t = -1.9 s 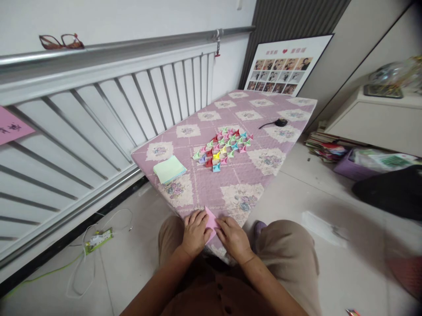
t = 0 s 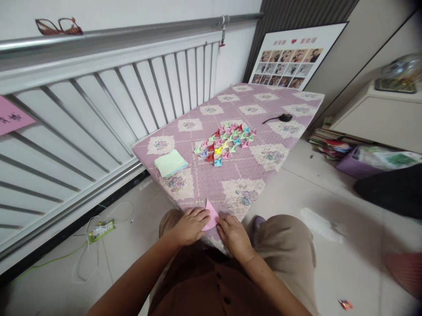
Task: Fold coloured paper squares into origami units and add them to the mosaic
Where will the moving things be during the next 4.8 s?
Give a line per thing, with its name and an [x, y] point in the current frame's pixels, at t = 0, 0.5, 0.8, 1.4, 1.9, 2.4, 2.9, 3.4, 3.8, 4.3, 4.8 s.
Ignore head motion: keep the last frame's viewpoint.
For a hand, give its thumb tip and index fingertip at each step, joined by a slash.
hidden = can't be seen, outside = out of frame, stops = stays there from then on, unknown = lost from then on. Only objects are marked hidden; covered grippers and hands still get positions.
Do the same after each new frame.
left hand: [205, 234]/[211, 219] [204, 226]/[211, 217] [208, 233]/[212, 220] [209, 237]/[213, 223] [209, 237]/[212, 222] [208, 231]/[211, 224] [208, 222]/[209, 223] [209, 225]/[211, 223] [210, 223]/[210, 225] [209, 221]/[209, 225] [210, 220]/[208, 222]
right hand: [219, 225]/[215, 219] [211, 226]/[208, 221] [216, 213]/[211, 207] [214, 204]/[213, 203] [213, 206]/[212, 207] [219, 208]/[220, 211] [223, 218]/[218, 207] [226, 220]/[221, 219] [223, 216]/[226, 217] [221, 212]/[225, 215] [221, 211]/[225, 215]

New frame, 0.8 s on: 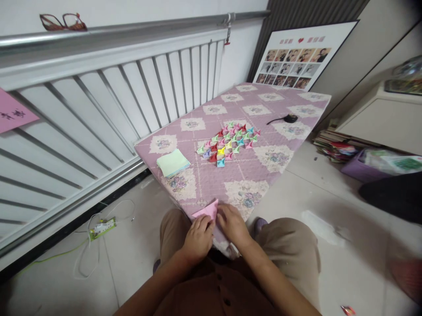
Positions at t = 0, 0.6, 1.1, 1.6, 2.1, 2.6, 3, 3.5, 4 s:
pink folded paper square: [207, 212] [207, 214] [206, 214] [209, 214] [216, 214] stops
left hand: [210, 234]/[214, 221] [211, 239]/[215, 224] [211, 239]/[214, 223] [209, 233]/[213, 225] [210, 223]/[211, 224] [211, 226]/[213, 225] [212, 225]/[212, 227] [211, 223]/[211, 226] [212, 221]/[210, 224]
right hand: [218, 215]/[214, 208] [216, 206]/[215, 204] [215, 207]/[215, 208] [221, 210]/[222, 212] [225, 220]/[221, 209] [228, 222]/[223, 221] [226, 217]/[228, 218] [224, 213]/[228, 217] [223, 213]/[227, 217]

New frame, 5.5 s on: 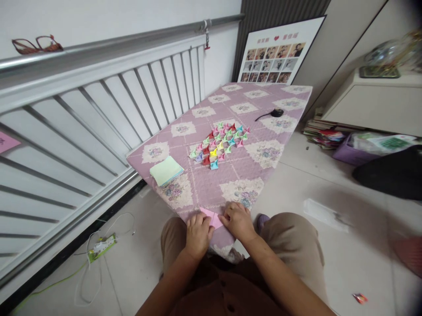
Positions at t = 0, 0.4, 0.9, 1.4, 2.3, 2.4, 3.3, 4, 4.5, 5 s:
left hand: [211, 227]/[211, 219] [210, 225]/[208, 212] [212, 236]/[214, 219] [210, 234]/[210, 213] [205, 248]/[213, 224] [204, 249]/[213, 225] [199, 246]/[212, 227] [193, 246]/[212, 230] [194, 248]/[212, 231] [204, 231]/[208, 218]
right hand: [221, 216]/[226, 219] [220, 216]/[227, 220] [229, 224]/[229, 224] [229, 224]/[229, 224] [218, 216]/[225, 219] [218, 216]/[225, 219] [215, 243]/[211, 226] [213, 246]/[208, 222] [219, 226]/[215, 216] [216, 230]/[210, 221]

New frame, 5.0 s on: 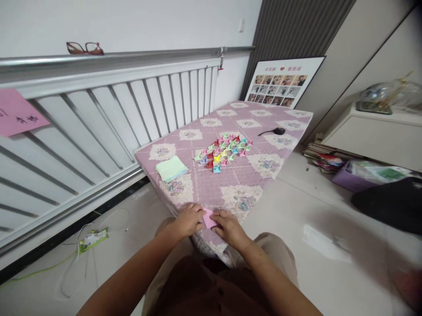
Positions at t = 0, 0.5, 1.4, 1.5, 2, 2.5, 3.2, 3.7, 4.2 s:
pink folded paper square: [209, 219] [208, 214] [212, 220] [213, 219] [219, 209] [217, 214] [212, 214] stops
left hand: [202, 226]/[207, 215] [206, 223]/[207, 216] [214, 211]/[212, 214] [214, 209]/[212, 212] [215, 213]/[213, 216] [217, 220]/[218, 219] [215, 218]/[215, 215] stops
right hand: [214, 228]/[210, 218] [213, 219]/[211, 218] [216, 214]/[220, 218] [220, 209]/[220, 210] [219, 211]/[218, 217] [224, 218]/[221, 210] [227, 222]/[223, 218] [226, 223]/[222, 215] [226, 223]/[221, 215]

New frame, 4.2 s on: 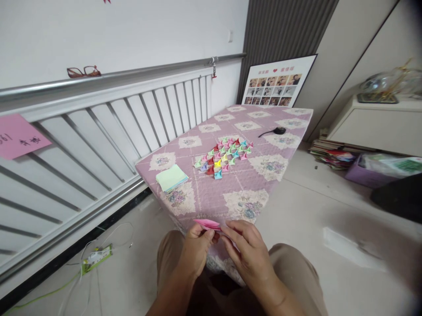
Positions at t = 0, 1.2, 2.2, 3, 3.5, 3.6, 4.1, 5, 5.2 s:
pink folded paper square: [208, 225] [219, 232] [221, 247] [232, 262] [234, 266] [233, 265] [226, 246] [224, 229] [224, 231]
left hand: [215, 230]/[216, 226] [217, 238]/[217, 238] [216, 238]/[219, 240] [222, 253]/[233, 234] [225, 262]/[228, 249] [226, 264]/[226, 256] [215, 252]/[208, 248] [229, 240]/[231, 238] [228, 240]/[230, 240]
right hand: [227, 236]/[221, 227] [221, 241]/[217, 241] [222, 244]/[218, 248] [229, 252]/[230, 260] [229, 256]/[232, 262] [231, 257]/[234, 262] [233, 246]/[245, 254] [232, 238]/[240, 250] [233, 235]/[238, 236]

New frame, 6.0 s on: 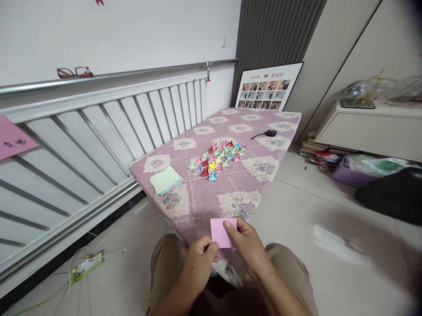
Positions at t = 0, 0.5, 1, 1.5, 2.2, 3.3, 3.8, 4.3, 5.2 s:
pink folded paper square: [224, 233] [215, 233] [213, 232] [213, 234] [215, 228] [218, 232] stops
left hand: [216, 243]/[216, 254] [202, 247]/[206, 245] [219, 266]/[220, 247] [218, 266]/[219, 248] [218, 266]/[219, 251] [213, 252]/[217, 238] [212, 253]/[216, 236] [207, 230]/[207, 228] [208, 244]/[216, 236]
right hand: [224, 221]/[225, 229] [216, 223]/[216, 223] [215, 224]/[213, 220] [218, 223]/[214, 218] [211, 245]/[206, 230] [229, 238]/[228, 227] [222, 233]/[222, 223] [222, 233]/[222, 233] [230, 247]/[222, 242]

